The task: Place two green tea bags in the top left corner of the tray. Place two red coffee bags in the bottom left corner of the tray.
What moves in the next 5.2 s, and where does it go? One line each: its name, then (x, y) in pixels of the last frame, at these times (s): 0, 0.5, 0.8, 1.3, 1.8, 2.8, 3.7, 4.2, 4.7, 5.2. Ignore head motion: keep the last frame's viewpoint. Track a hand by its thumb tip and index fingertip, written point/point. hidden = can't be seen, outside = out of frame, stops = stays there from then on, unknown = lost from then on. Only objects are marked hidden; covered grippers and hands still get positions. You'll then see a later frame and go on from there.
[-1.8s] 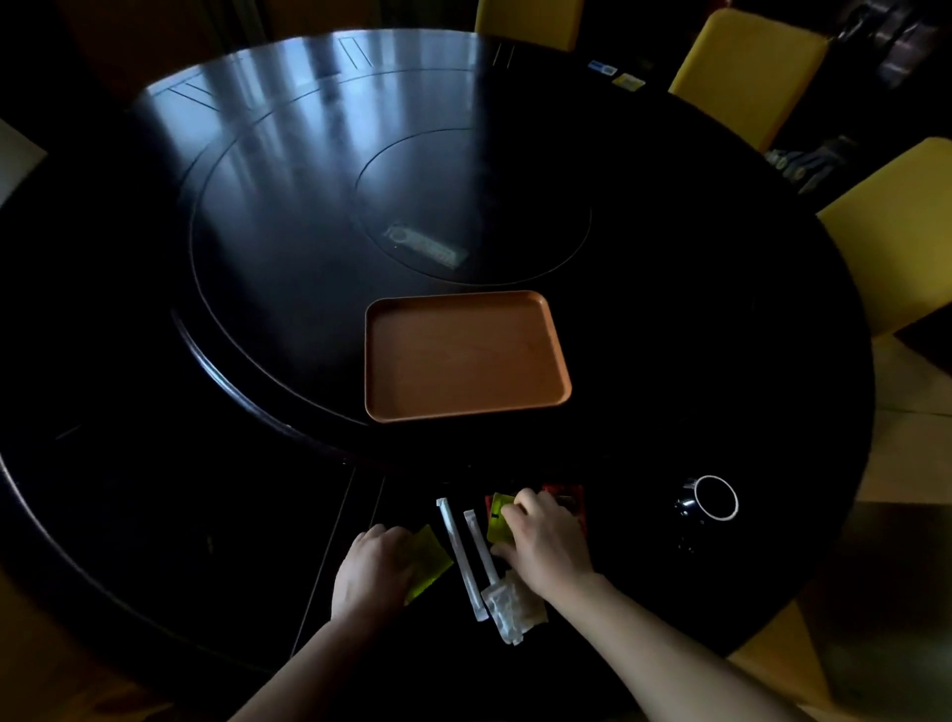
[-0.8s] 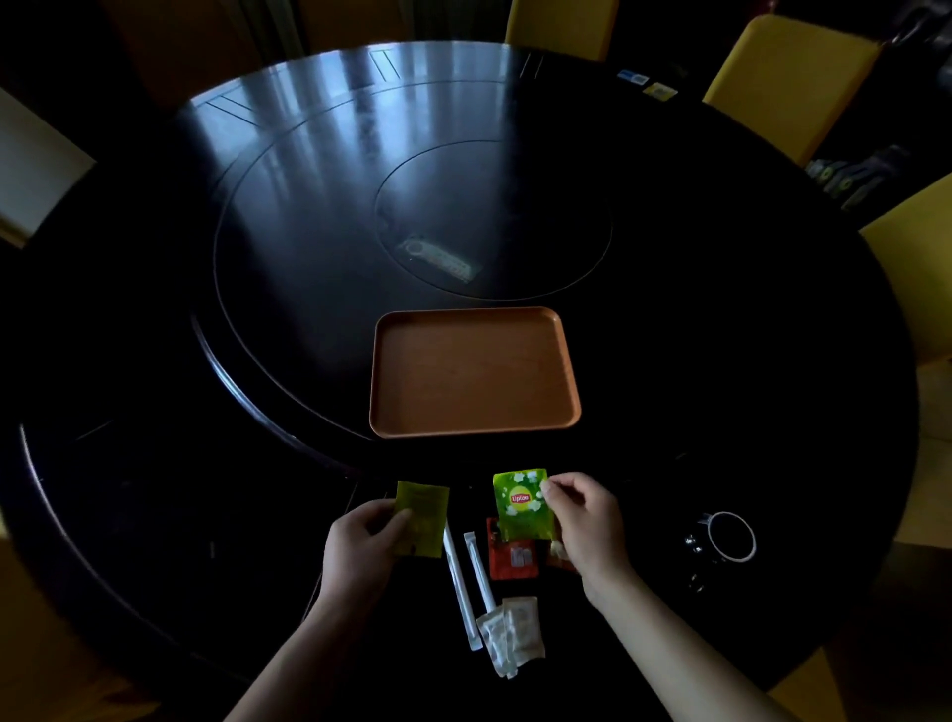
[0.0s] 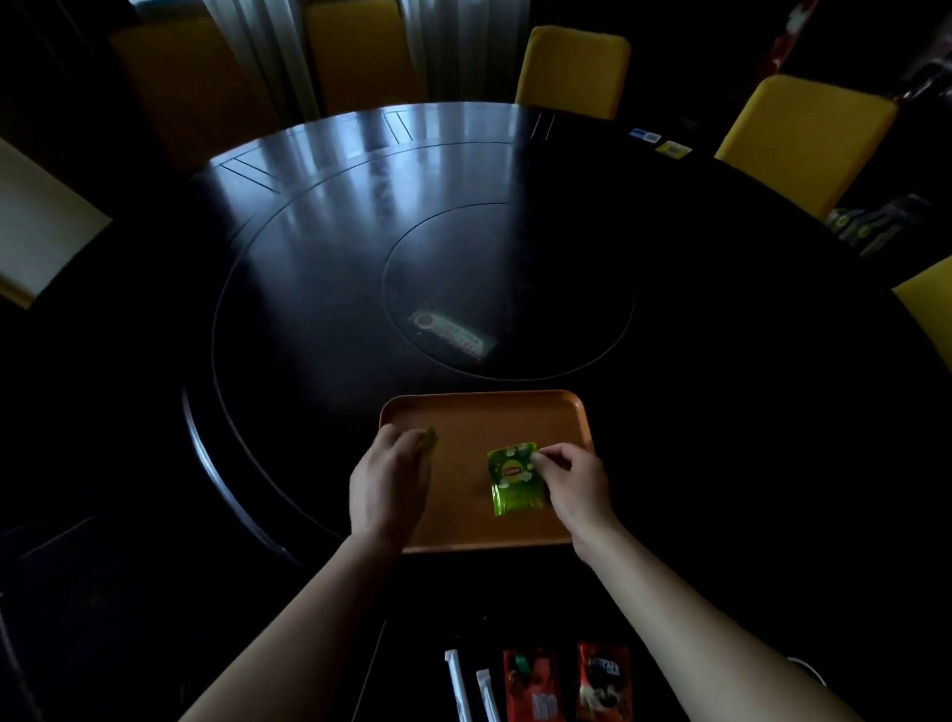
green tea bag: (428, 447) (449, 465) (447, 461) (445, 461) (440, 458) (422, 434) stops
green tea bag: (516, 478) (519, 458) (510, 454) (507, 454) (507, 453) (479, 434) (461, 423) stops
left hand: (428, 446)/(428, 450) (452, 496)/(442, 469) (449, 493)/(446, 463) (444, 495)/(443, 472) (457, 494)/(453, 458) (428, 473)/(436, 445) (427, 459)/(430, 436) (418, 448)/(424, 427) (425, 570)/(431, 557) outside/(544, 672)
right hand: (537, 451)/(534, 455) (535, 437)/(534, 436) (524, 448)/(530, 424) (508, 480)/(513, 453) (511, 479)/(512, 449) (477, 448)/(486, 426) (454, 434)/(466, 414) (463, 437)/(470, 414) (525, 534)/(527, 519) outside/(609, 669)

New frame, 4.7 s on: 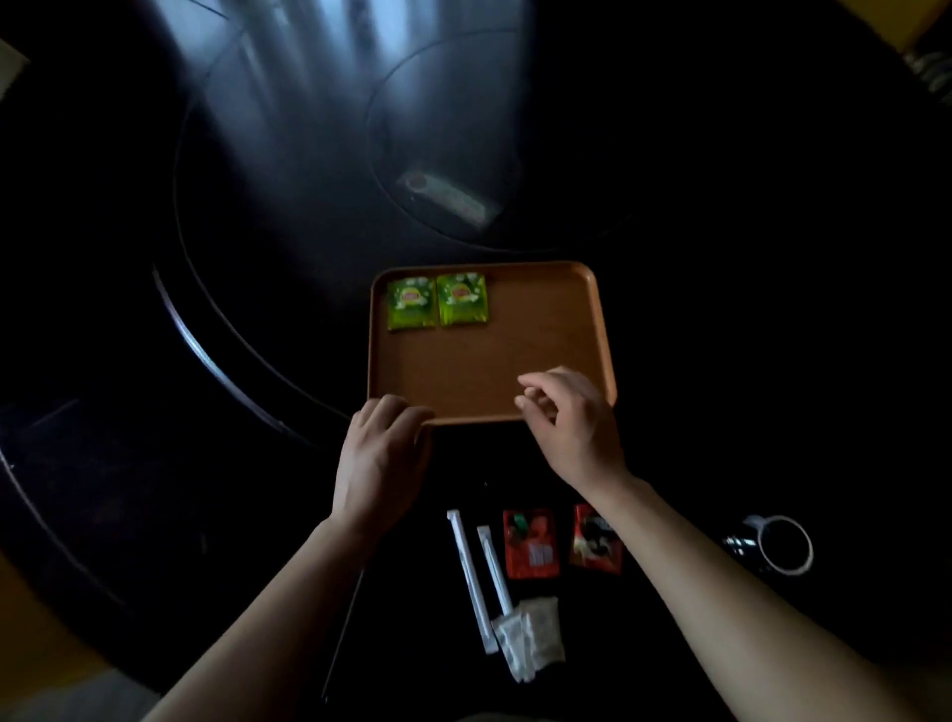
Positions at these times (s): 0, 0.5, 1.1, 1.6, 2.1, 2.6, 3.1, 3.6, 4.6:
red coffee bag: (531, 542) (530, 539) (526, 538) (525, 538) (521, 530) (523, 531) (512, 528) (474, 509) (424, 374)
red coffee bag: (597, 537) (591, 532) (590, 528) (597, 549) (594, 556) (584, 543) (554, 545) (560, 497) (527, 362)
left hand: (425, 441)/(430, 429) (553, 588)/(542, 529) (552, 566)/(512, 518) (549, 557)/(512, 514) (516, 568)/(521, 538) (532, 563)/(524, 535) (534, 545)/(537, 546) (452, 520)/(462, 512) (412, 392)/(413, 368)
right hand: (527, 407)/(530, 393) (590, 575)/(603, 526) (601, 556)/(615, 504) (612, 560)/(621, 547) (602, 563)/(611, 566) (591, 547)/(594, 553) (572, 550)/(565, 552) (584, 504)/(584, 496) (540, 363)/(550, 333)

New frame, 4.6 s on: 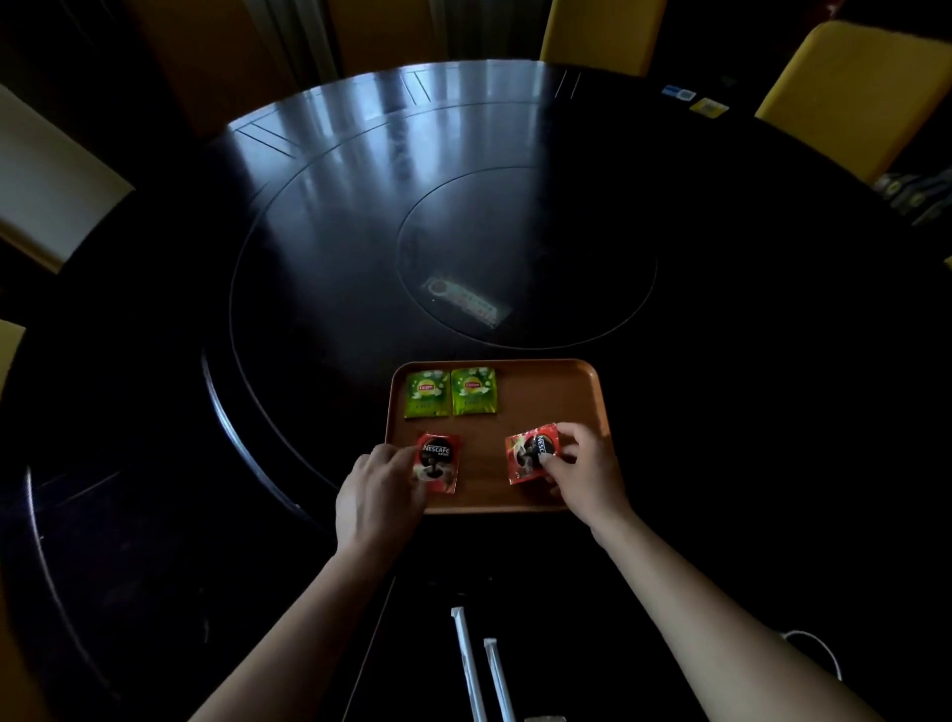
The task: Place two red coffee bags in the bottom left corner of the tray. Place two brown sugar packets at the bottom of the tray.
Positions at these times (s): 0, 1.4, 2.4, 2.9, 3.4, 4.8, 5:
red coffee bag: (436, 463) (426, 447) stops
red coffee bag: (534, 454) (476, 444) stops
brown sugar packet: outside outside outside outside outside (516, 721) (476, 661)
brown sugar packet: outside outside outside outside outside (564, 694) (554, 658)
left hand: (423, 480)/(425, 457) (434, 477)/(443, 456) (434, 469)/(437, 451) (436, 476)/(441, 458) outside/(493, 703) (513, 699)/outside (466, 648)/(457, 667)
right hand: (546, 455)/(555, 427) (480, 455)/(478, 434) (479, 452)/(480, 428) (486, 459)/(486, 442) (558, 683)/(554, 659) (566, 700)/(595, 711) (552, 664)/(587, 669)

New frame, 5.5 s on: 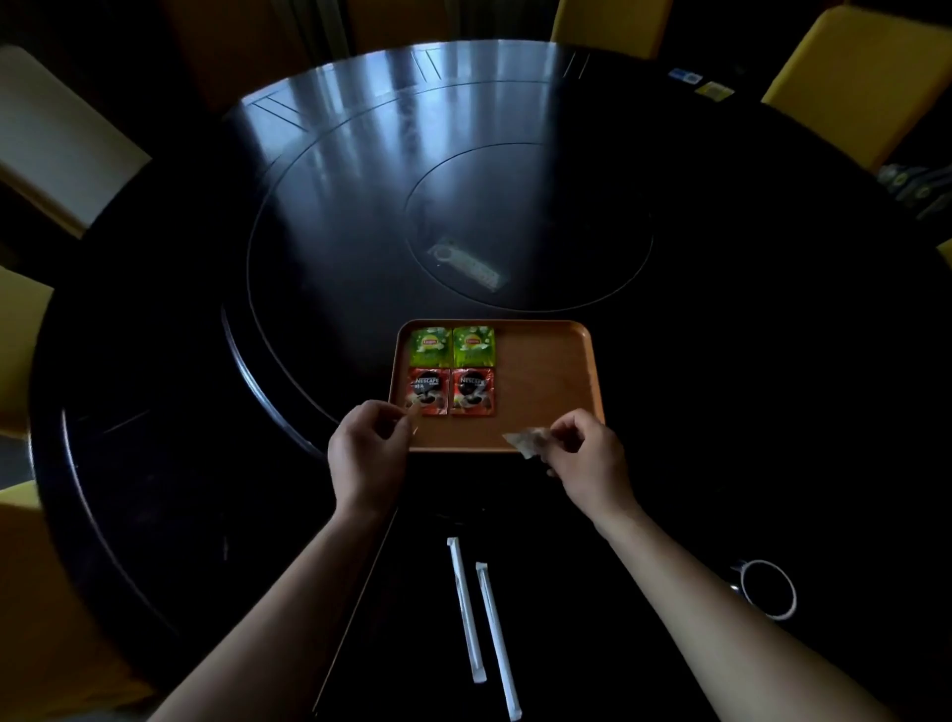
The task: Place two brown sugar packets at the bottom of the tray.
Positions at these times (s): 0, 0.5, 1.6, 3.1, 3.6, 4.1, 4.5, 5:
brown sugar packet: (411, 417) (437, 436) (430, 431) (427, 432) stops
brown sugar packet: (528, 442) (527, 422) (521, 420) (471, 432) stops
left hand: (409, 416)/(407, 422) (439, 465)/(435, 447) (448, 477)/(445, 439) (435, 473)/(433, 439) (436, 470)/(432, 435) (431, 475)/(427, 440) (442, 566)/(434, 569) (482, 616)/(453, 626)
right hand: (534, 436)/(552, 440) (525, 443)/(534, 432) (531, 437)/(522, 411) (473, 432)/(491, 421) (471, 431)/(489, 419) (478, 434)/(491, 424) (520, 516)/(526, 521) (494, 640)/(520, 642)

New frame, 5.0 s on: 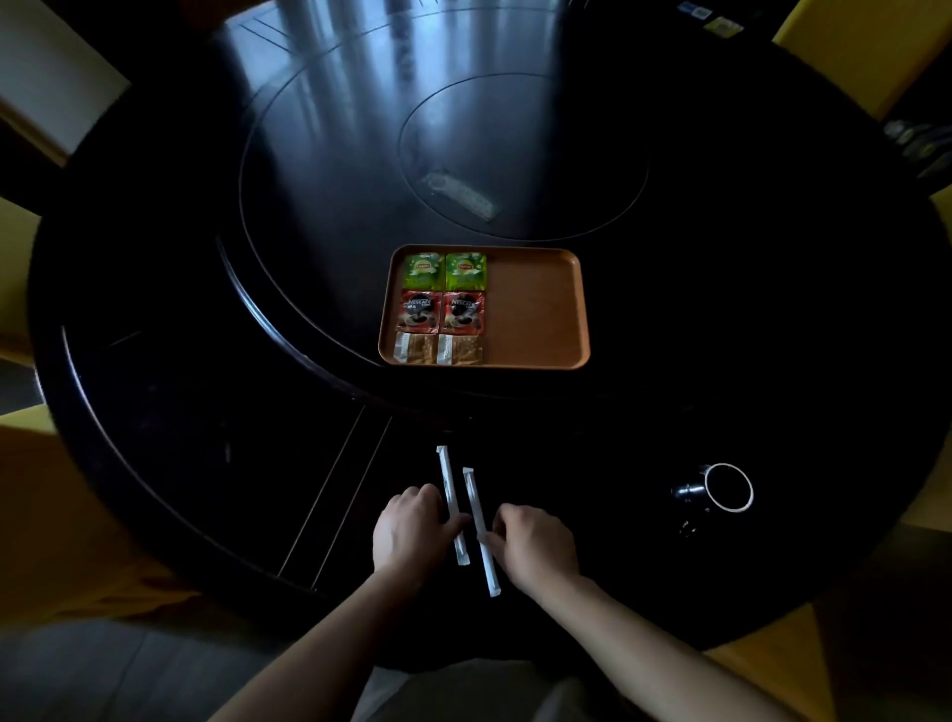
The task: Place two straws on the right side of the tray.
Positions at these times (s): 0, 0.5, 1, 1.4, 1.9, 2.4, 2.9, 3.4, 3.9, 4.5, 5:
white paper-wrapped straw: (452, 505) (441, 501) (436, 498) (423, 500) (444, 427) (494, 319) (515, 306) stops
white paper-wrapped straw: (480, 531) (488, 528) (486, 528) (485, 501) (506, 428) (549, 326) (541, 307) stops
left hand: (467, 510)/(440, 517) (432, 515)/(430, 522) (430, 521)/(427, 526) (428, 512)/(418, 528) (454, 434)/(447, 445) (497, 327)/(491, 341) (516, 314)/(512, 321) (515, 332)/(515, 307) (514, 334)/(516, 303) (447, 309)/(437, 299) (392, 310)/(390, 317)
right hand: (477, 529)/(501, 531) (490, 534)/(501, 529) (488, 531)/(495, 521) (489, 509)/(491, 516) (508, 432)/(507, 442) (546, 328)/(546, 338) (549, 303)/(552, 308) (542, 319)/(550, 316) (538, 321)/(546, 308) (573, 314)/(578, 310) (583, 321)/(596, 318)

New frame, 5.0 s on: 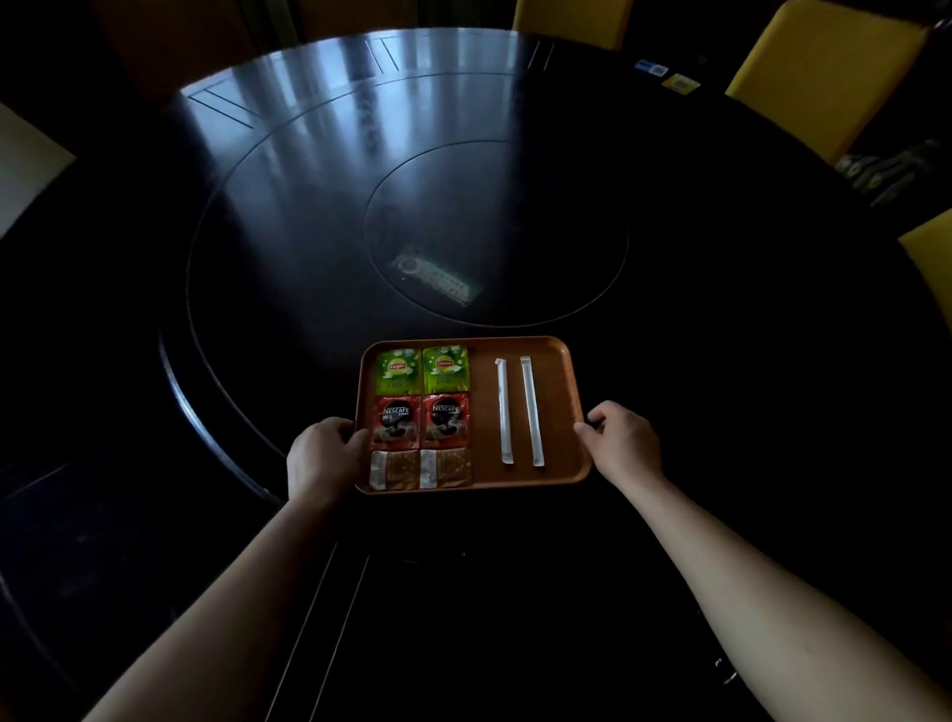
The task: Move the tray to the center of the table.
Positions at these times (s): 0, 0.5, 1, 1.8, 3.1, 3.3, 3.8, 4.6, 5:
brown rectangular tray: (470, 414) (469, 412) (478, 375) (496, 262) (495, 241) (494, 226) (490, 204) (488, 194) (491, 192)
green tea bag: (397, 371) (398, 371) (409, 331) (440, 228) (444, 208) (443, 195) (441, 175) (441, 166) (444, 167)
green tea bag: (446, 368) (445, 368) (457, 331) (478, 230) (478, 210) (477, 196) (474, 176) (472, 167) (477, 167)
red coffee bag: (396, 421) (395, 422) (405, 378) (437, 262) (440, 241) (440, 226) (439, 204) (438, 194) (440, 193)
red coffee bag: (445, 420) (444, 420) (454, 380) (475, 265) (476, 244) (475, 229) (473, 206) (471, 196) (475, 194)
brown sugar packet: (393, 470) (392, 471) (401, 424) (434, 294) (437, 272) (437, 255) (436, 231) (436, 222) (437, 218)
brown sugar packet: (445, 467) (444, 467) (451, 424) (474, 296) (474, 275) (473, 259) (472, 234) (470, 225) (472, 220)
white paper-wrapped straw: (504, 411) (504, 411) (514, 377) (523, 265) (520, 244) (518, 229) (513, 207) (510, 197) (513, 198)
white paper-wrapped straw: (533, 411) (531, 412) (542, 378) (545, 266) (542, 246) (539, 231) (533, 208) (530, 198) (533, 199)
left hand: (364, 430)/(363, 434) (362, 436)/(367, 438) (368, 390)/(376, 392) (405, 273)/(409, 279) (428, 296)/(420, 276) (430, 280)/(419, 264) (428, 253)/(418, 242) (427, 246)/(412, 234) (447, 305)/(434, 275)
right hand: (580, 421)/(593, 416) (581, 417)/(586, 426) (590, 388)/(592, 396) (585, 274)/(590, 282) (559, 299)/(578, 288) (555, 284)/(575, 276) (550, 257)/(568, 249) (546, 248)/(570, 233) (562, 275)/(581, 260)

